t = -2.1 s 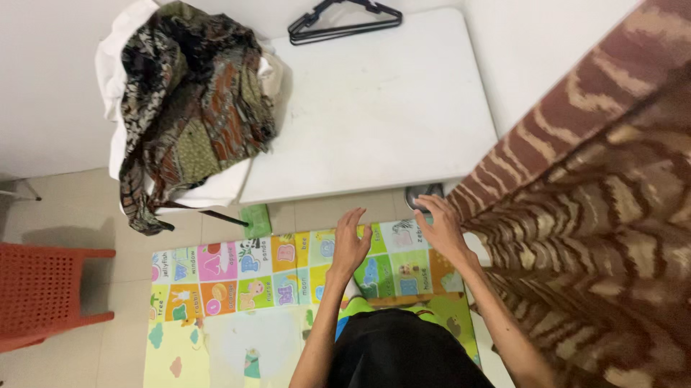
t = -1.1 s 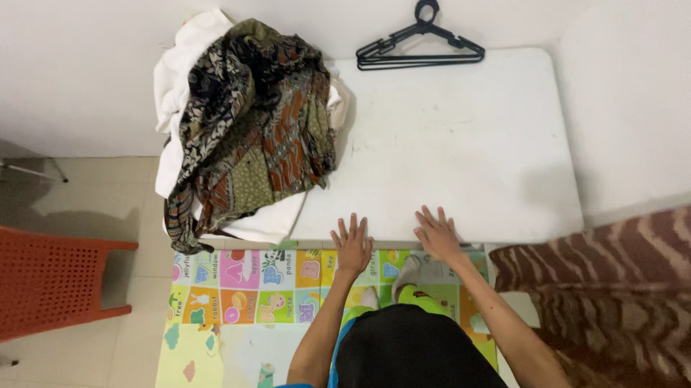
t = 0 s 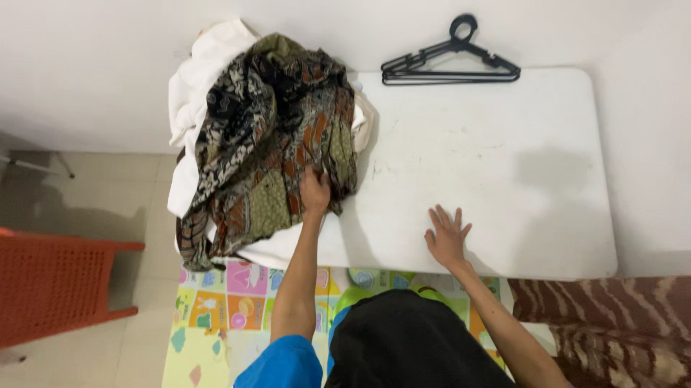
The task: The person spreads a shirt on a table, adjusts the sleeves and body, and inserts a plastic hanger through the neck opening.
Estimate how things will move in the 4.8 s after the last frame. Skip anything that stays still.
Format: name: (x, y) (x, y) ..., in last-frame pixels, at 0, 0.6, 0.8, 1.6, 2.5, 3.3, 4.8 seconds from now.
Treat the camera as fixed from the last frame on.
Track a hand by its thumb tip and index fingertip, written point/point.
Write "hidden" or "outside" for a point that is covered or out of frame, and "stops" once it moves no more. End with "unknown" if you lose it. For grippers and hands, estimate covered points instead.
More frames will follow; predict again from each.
dark patterned batik shirt: (279, 145) (283, 170) (279, 169) (364, 195) (402, 207) (434, 217) (422, 212)
left hand: (325, 175)/(315, 171) (365, 213)/(363, 211) (344, 213)/(346, 208) (305, 196)/(283, 175) (309, 216)/(301, 204) (367, 188)/(365, 185) (370, 240)/(362, 232)
right hand: (428, 232)/(431, 210) (359, 170)/(361, 162) (351, 176)/(352, 167) (445, 218)/(451, 211) (506, 207)/(512, 212) (454, 209)/(468, 200) (496, 197)/(513, 182)

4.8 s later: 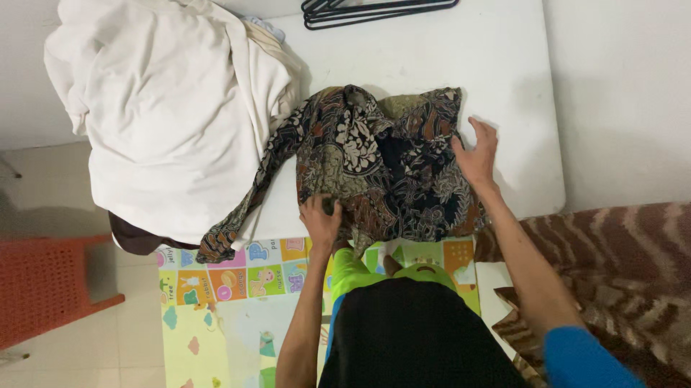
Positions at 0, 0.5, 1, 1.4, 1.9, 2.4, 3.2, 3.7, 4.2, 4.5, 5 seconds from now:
dark patterned batik shirt: (387, 167) (387, 166) (397, 169) (379, 169) (387, 172) (380, 181) (386, 184) (383, 184) (383, 186) (383, 192) (384, 195)
left hand: (337, 204)/(328, 197) (365, 200)/(351, 179) (366, 183)/(356, 171) (403, 161)/(404, 168) (411, 215)/(399, 211) (378, 143)/(376, 140) (353, 145)/(337, 140) (364, 176)/(362, 184) (377, 148)/(377, 158) (362, 138)/(344, 145) (361, 152)/(354, 128)
right hand: (456, 138)/(471, 120) (499, 104)/(496, 109) (474, 140)/(507, 132) (438, 155)/(435, 146) (432, 143)/(433, 141) (461, 126)/(455, 123) (483, 200)/(495, 202) (429, 174)/(431, 172) (398, 189)/(397, 184) (421, 170)/(419, 170) (420, 146)/(412, 136)

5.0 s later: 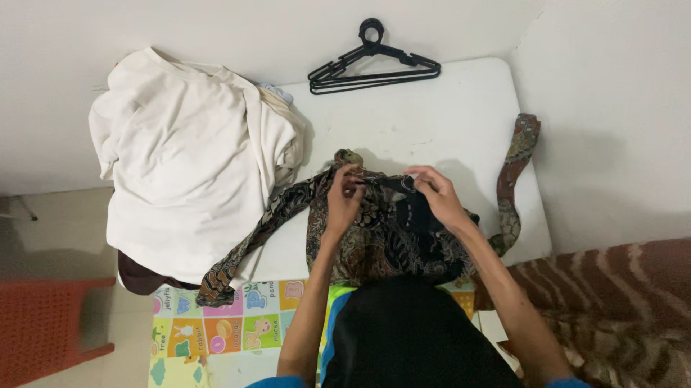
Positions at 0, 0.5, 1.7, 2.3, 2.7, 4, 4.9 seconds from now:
dark patterned batik shirt: (383, 226) (387, 230) (389, 222) (386, 225) (396, 187) (392, 204) (392, 194)
left hand: (363, 187)/(356, 166) (348, 196)/(339, 186) (341, 207)/(335, 204) (337, 215)/(327, 218) (307, 132)/(307, 138) (306, 196)/(299, 197) (310, 181)/(308, 183)
right hand: (415, 181)/(407, 173) (428, 180)/(418, 184) (443, 178)/(444, 165) (446, 191)/(446, 182) (449, 105)/(459, 94) (464, 182)/(468, 177) (460, 157)/(468, 149)

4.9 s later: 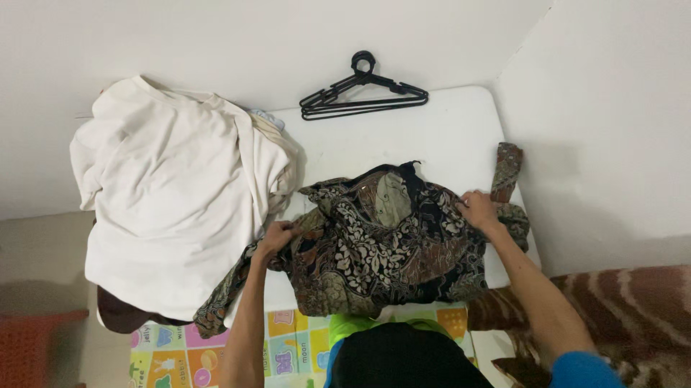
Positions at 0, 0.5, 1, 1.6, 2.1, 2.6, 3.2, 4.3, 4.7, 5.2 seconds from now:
dark patterned batik shirt: (387, 242) (387, 248) (380, 229) (377, 241) (368, 256) (371, 248) (370, 251) (375, 249) (374, 252) (389, 243)
left hand: (299, 228)/(297, 229) (298, 216)/(294, 212) (286, 186)/(278, 177) (336, 274)/(317, 249) (404, 269)/(395, 257) (449, 258)/(444, 243) (454, 273)/(441, 260) (379, 261)/(378, 246) (400, 228)/(384, 209) (388, 187)/(381, 187)
right hand: (457, 204)/(464, 196) (459, 191)/(462, 184) (453, 184)/(451, 171) (495, 243)/(511, 235) (453, 236)/(457, 222) (472, 251)/(465, 239) (493, 268)/(487, 269) (519, 245)/(528, 238) (481, 232)/(486, 222) (497, 216)/(496, 218)

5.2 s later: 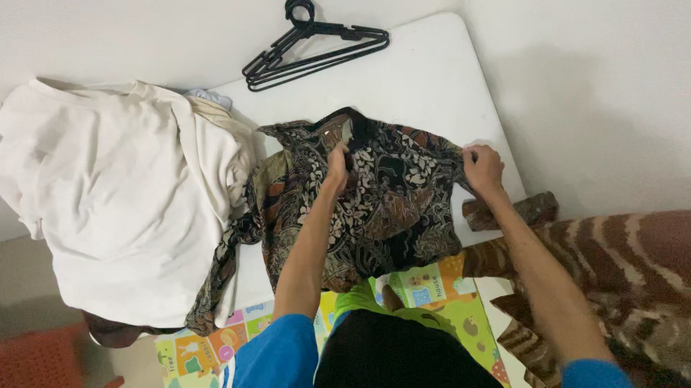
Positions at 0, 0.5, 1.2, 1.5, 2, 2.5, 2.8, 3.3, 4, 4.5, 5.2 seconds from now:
dark patterned batik shirt: (358, 199) (353, 198) (344, 212) (341, 216) (350, 208) (356, 212) (358, 218) (349, 217) (342, 218) (343, 216) (350, 215)
left hand: (346, 141)/(341, 141) (354, 129)/(357, 131) (348, 239)/(340, 220) (339, 246)/(335, 232) (441, 190)/(436, 183) (456, 186)/(454, 195) (431, 181)/(430, 184) (428, 192)/(419, 183) (422, 200)/(427, 208) (439, 214)/(440, 217) (451, 208)/(443, 215)
right hand: (464, 149)/(465, 150) (476, 134)/(477, 135) (469, 193)/(478, 179) (471, 175)/(475, 164) (465, 187)/(463, 173) (468, 174)/(464, 172) (477, 159)/(482, 155) (475, 190)/(480, 184) (444, 221)/(452, 207) (458, 199)/(459, 214) (466, 215)/(470, 219)

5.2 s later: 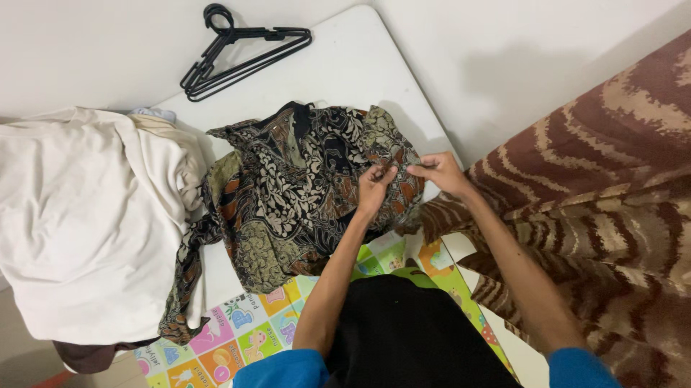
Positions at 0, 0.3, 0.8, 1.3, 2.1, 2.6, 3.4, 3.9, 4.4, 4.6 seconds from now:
left hand: (395, 167)/(391, 177) (402, 168)/(393, 179) (420, 189)/(410, 186) (395, 175)/(387, 186) (412, 203)/(411, 198) (304, 226)/(302, 220) (224, 256)/(221, 246) (187, 248)/(180, 247) (230, 255)/(218, 261) (235, 263)/(231, 267)
right hand: (409, 170)/(415, 175) (423, 164)/(433, 163) (432, 166)/(426, 155) (427, 171)/(427, 172) (437, 169)/(453, 152) (398, 169)/(398, 158) (344, 177)/(350, 169) (332, 193)/(330, 171) (332, 192)/(335, 177) (334, 208)/(343, 199)

